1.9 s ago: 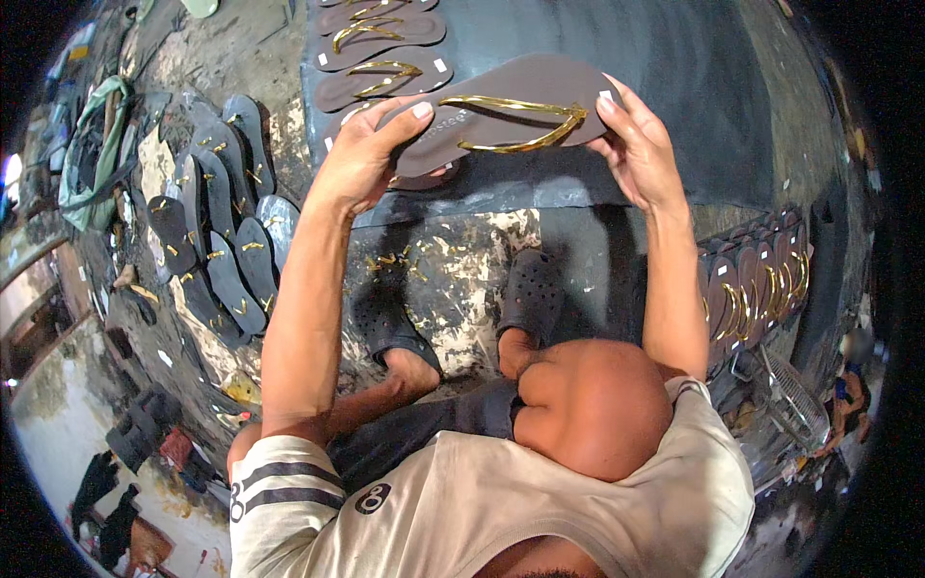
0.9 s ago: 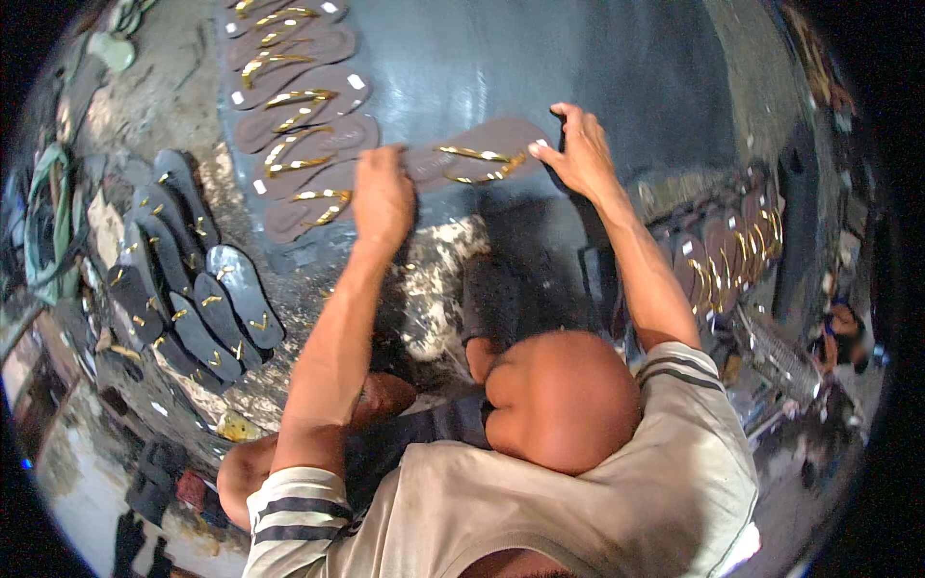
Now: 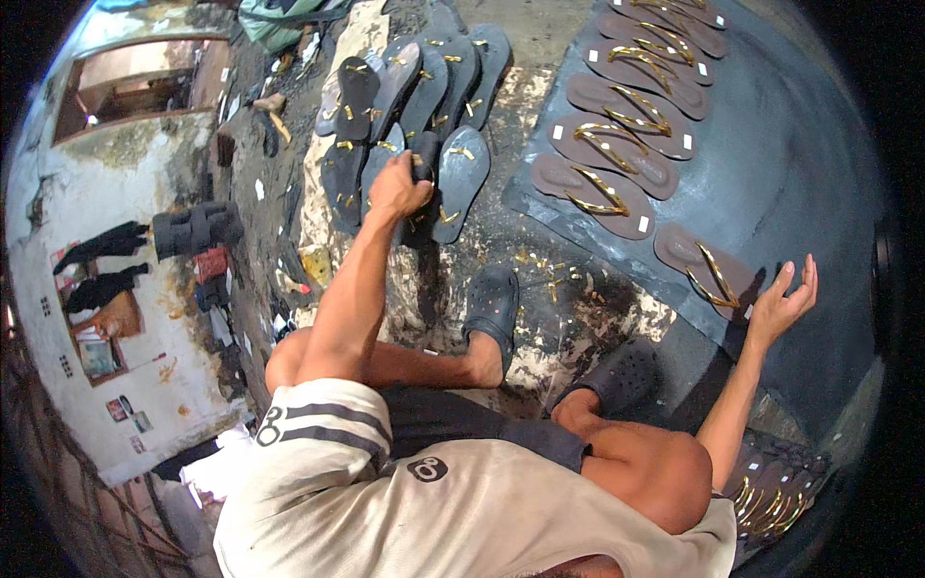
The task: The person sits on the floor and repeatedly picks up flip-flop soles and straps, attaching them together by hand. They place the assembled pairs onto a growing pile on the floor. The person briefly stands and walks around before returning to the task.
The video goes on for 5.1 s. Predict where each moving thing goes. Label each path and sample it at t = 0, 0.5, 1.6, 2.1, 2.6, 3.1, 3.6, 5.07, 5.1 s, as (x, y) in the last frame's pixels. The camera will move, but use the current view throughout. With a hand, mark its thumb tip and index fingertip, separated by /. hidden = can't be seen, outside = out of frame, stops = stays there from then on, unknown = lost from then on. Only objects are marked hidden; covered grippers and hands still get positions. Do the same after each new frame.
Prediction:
brown flip-flop with gold strap: (418, 181) (685, 177) (731, 235) (726, 229) stops
brown flip-flop with gold strap: (458, 182) (458, 182) (458, 182) (458, 182) (595, 229) (754, 189) (744, 192) stops
left hand: (425, 181)/(405, 155) (659, 160)/(654, 133) (676, 201)/(686, 179) (602, 151)/(596, 116) (599, 190)/(602, 212) (708, 146)/(697, 134) (697, 154)/(682, 141) (442, 210)/(444, 196) (443, 216)/(445, 204)
right hand: (791, 262)/(809, 255) (725, 248)/(714, 218) (763, 266)/(784, 253) (783, 227)/(799, 220) (675, 232)/(700, 175) (790, 233)/(804, 222) (776, 238)/(792, 231) (491, 89)/(480, 69) (496, 88)/(486, 70)

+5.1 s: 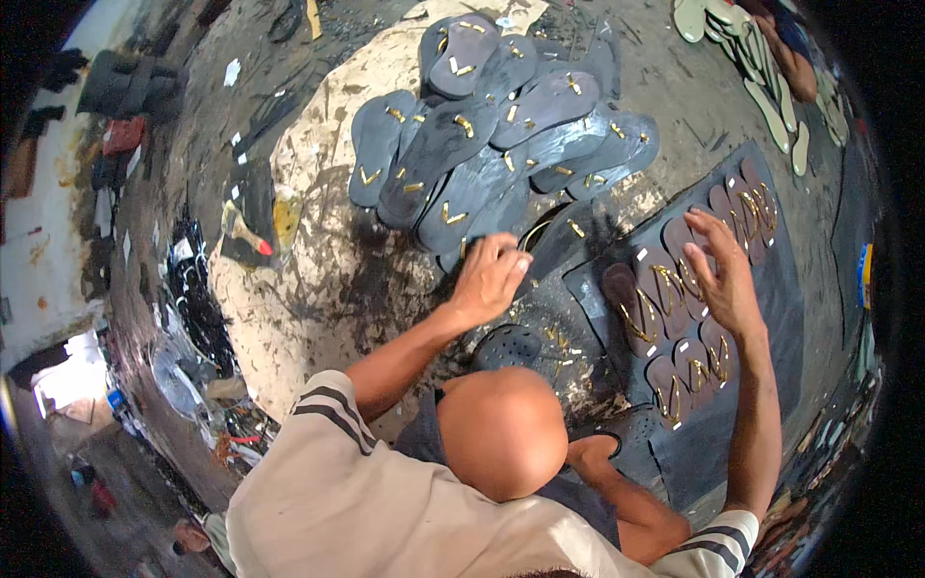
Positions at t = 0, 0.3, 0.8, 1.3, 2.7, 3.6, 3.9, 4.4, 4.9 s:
brown flip-flop with gold strap: (377, 146) (377, 128) (733, 297) (807, 327) (739, 334) stops
brown flip-flop with gold strap: (552, 241) (552, 241) (552, 241) (552, 241) (552, 241) (552, 241) (606, 247) (745, 315) (768, 299)
left hand: (520, 267)/(524, 253) (438, 136)/(406, 112) (735, 275)/(723, 229) (779, 280)/(759, 292) (724, 294)/(719, 282) (670, 246)/(674, 220) (626, 218)/(608, 201) (723, 322)/(718, 304) (753, 316)/(746, 301)
right hand: (693, 248)/(691, 219) (718, 246)/(717, 216) (744, 275)/(736, 255) (820, 318)/(816, 297) (745, 358)/(750, 351) (755, 356)/(763, 361) (751, 308)/(757, 296) (775, 315)/(766, 298) (751, 323)/(747, 308)

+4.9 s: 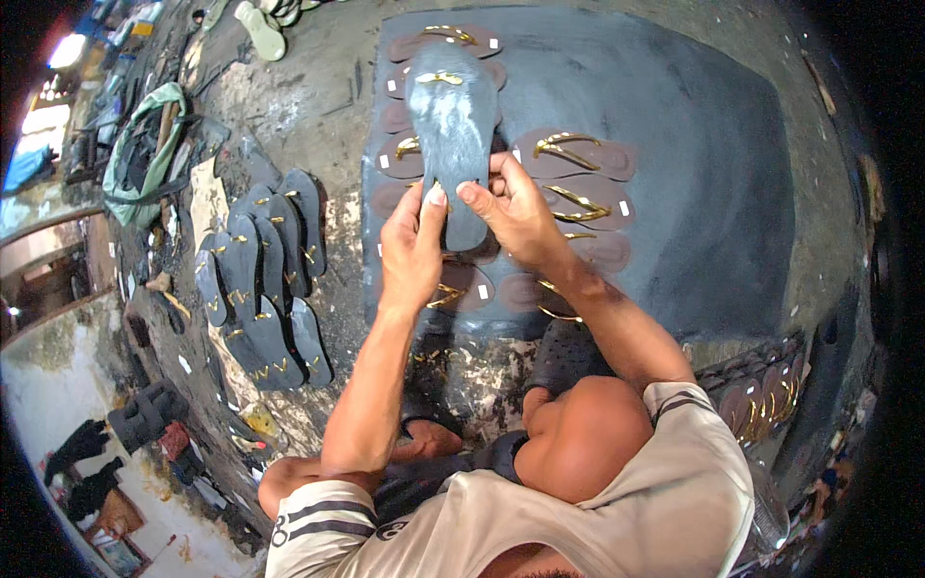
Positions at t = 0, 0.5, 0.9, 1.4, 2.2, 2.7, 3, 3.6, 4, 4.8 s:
brown flip-flop with gold strap: (454, 142) (573, 124) (569, 119) (563, 112) stops
brown flip-flop with gold strap: hidden hidden hidden hidden hidden hidden hidden (372, 331) (462, 259) (568, 73)
brown flip-flop with gold strap: hidden hidden hidden hidden (258, 337) (265, 348) (267, 356) (342, 278) stops
left hand: (441, 193)/(445, 179) (491, 106)/(498, 117) (510, 114)/(496, 118) (518, 124)/(519, 99) (260, 348)/(243, 350) (255, 377)/(265, 374) (261, 381)/(238, 383) (351, 351)/(357, 318) (444, 224)/(439, 212) (510, 76)/(497, 76)
right hand: (465, 190)/(469, 172) (631, 130)/(635, 110) (617, 131)/(621, 112) (610, 131)/(605, 105) (661, 170)/(674, 143) (628, 139)/(634, 103) (578, 156)/(579, 123) (420, 265)/(415, 261) (474, 239)/(472, 221) (618, 75)/(625, 61)

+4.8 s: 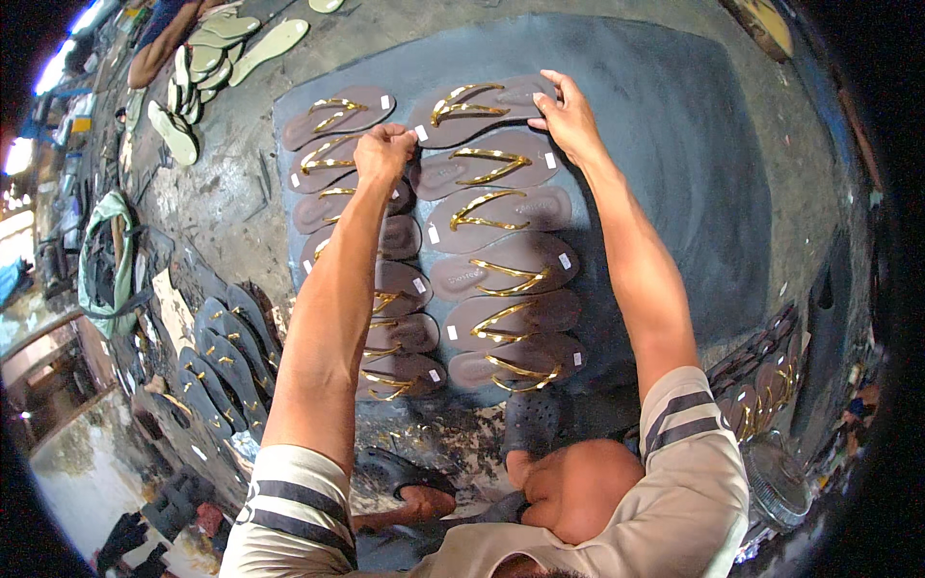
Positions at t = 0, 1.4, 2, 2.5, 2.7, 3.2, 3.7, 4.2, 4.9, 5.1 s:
brown flip-flop with gold strap: (307, 379) (307, 379) (307, 379) (307, 379) (307, 379) (307, 379) (307, 379) (276, 379) (347, 384) (436, 400)
brown flip-flop with gold strap: hidden (223, 383) (234, 302) (464, 73) (464, 67) (460, 77) (416, 79) stops
left hand: (416, 133)/(404, 133) (255, 398)/(226, 397) (237, 357)/(226, 334) (393, 90)/(391, 93) (396, 88)/(387, 92) (406, 114)/(408, 94) (285, 347)/(267, 323) (264, 386)/(258, 367) (343, 373)/(374, 341) (354, 368)/(382, 313)
right hand: (537, 96)/(543, 75) (543, 166)/(548, 135) (471, 227)/(473, 168) (543, 73)/(552, 55) (531, 63)/(534, 43) (507, 84)/(502, 61) (581, 257)/(585, 232) (577, 247)/(577, 224) (392, 353)/(383, 322) (465, 356)/(456, 315)

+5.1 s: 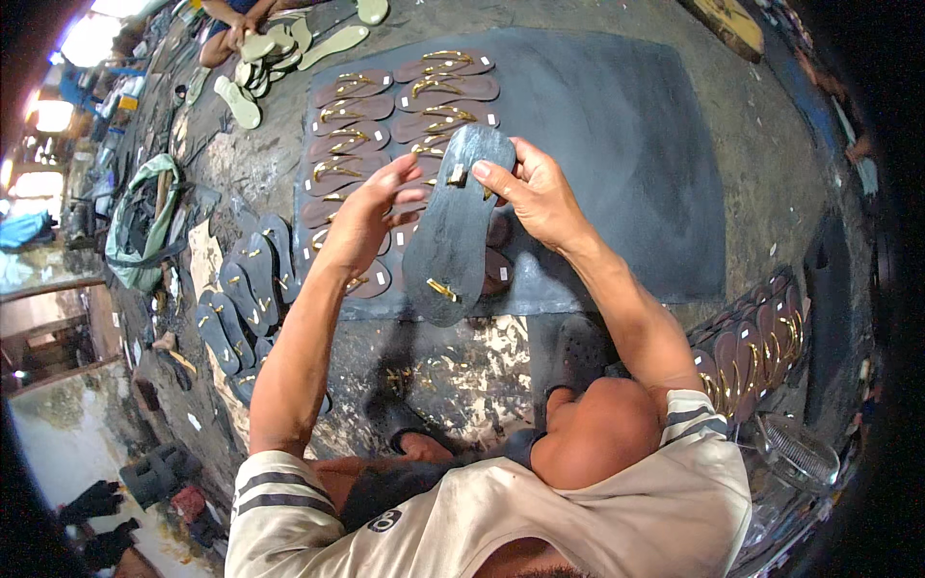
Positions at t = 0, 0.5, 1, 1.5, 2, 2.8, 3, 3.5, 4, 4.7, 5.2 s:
brown flip-flop with gold strap: (457, 224) (535, 208) (523, 202) (496, 153) (555, 214) (582, 159) (576, 157) (520, 147) (555, 181) (576, 270) (572, 264)
left hand: (400, 180)/(423, 169) (526, 170)/(520, 164) (529, 196)/(507, 170) (467, 120)/(460, 122) (486, 158)/(516, 154) (531, 195)/(498, 156) (554, 199)/(517, 166) (486, 186)/(462, 166) (487, 181)/(490, 166) (516, 272)/(505, 268) (542, 288)/(541, 263)
right hand: (481, 169)/(476, 159) (553, 149)/(543, 127) (518, 162)/(520, 167) (570, 221)/(570, 183) (526, 197)/(537, 138) (588, 191)/(590, 180) (585, 193)/(586, 181) (547, 191)/(517, 193) (628, 204)/(621, 184) (619, 276)/(625, 255) (621, 230)/(622, 214)

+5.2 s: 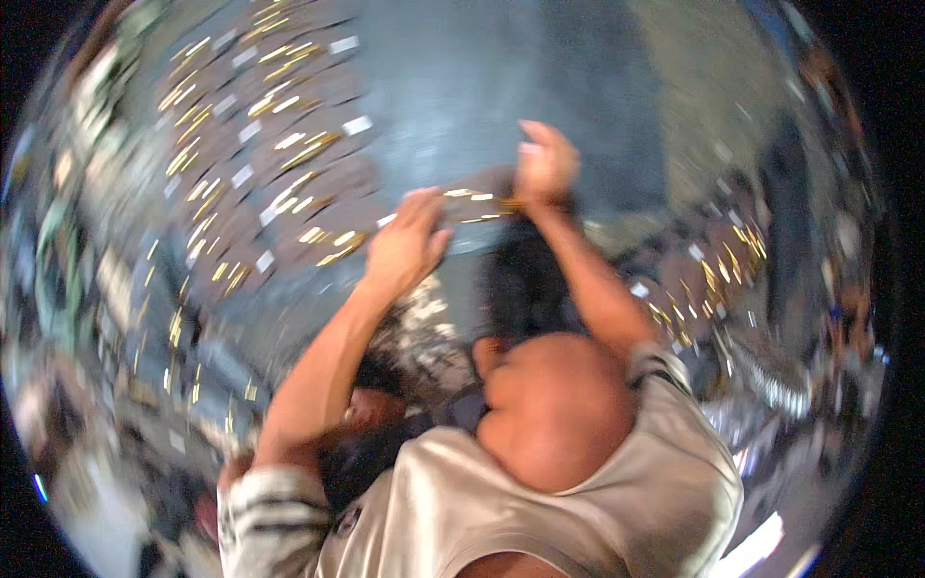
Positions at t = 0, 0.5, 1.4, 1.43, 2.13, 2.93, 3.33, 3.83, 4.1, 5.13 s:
brown flip-flop with gold strap: hidden hidden (257, 281) (266, 268) (359, 50) (472, 136) (473, 153) (481, 143) stops
brown flip-flop with gold strap: hidden (233, 362) hidden hidden hidden (236, 320) (236, 320) (235, 329) (234, 333) (287, 274)
left hand: (438, 232)/(433, 202) (221, 359)/(208, 363) (267, 342)/(226, 312) (280, 335)/(235, 298) (348, 127)/(325, 83) (382, 155)/(370, 144) (402, 172)/(390, 165) (231, 196)/(222, 183) (253, 339)/(229, 329) (274, 244)/(270, 215)
right hand: (531, 147)/(532, 128) (573, 135)/(586, 114) (293, 230)/(292, 212) (279, 244)/(281, 227) (368, 107)/(397, 91) (542, 123)/(548, 93) (528, 147)/(533, 122) (588, 152)/(597, 137) (536, 106)/(539, 87) (301, 214)/(299, 198)

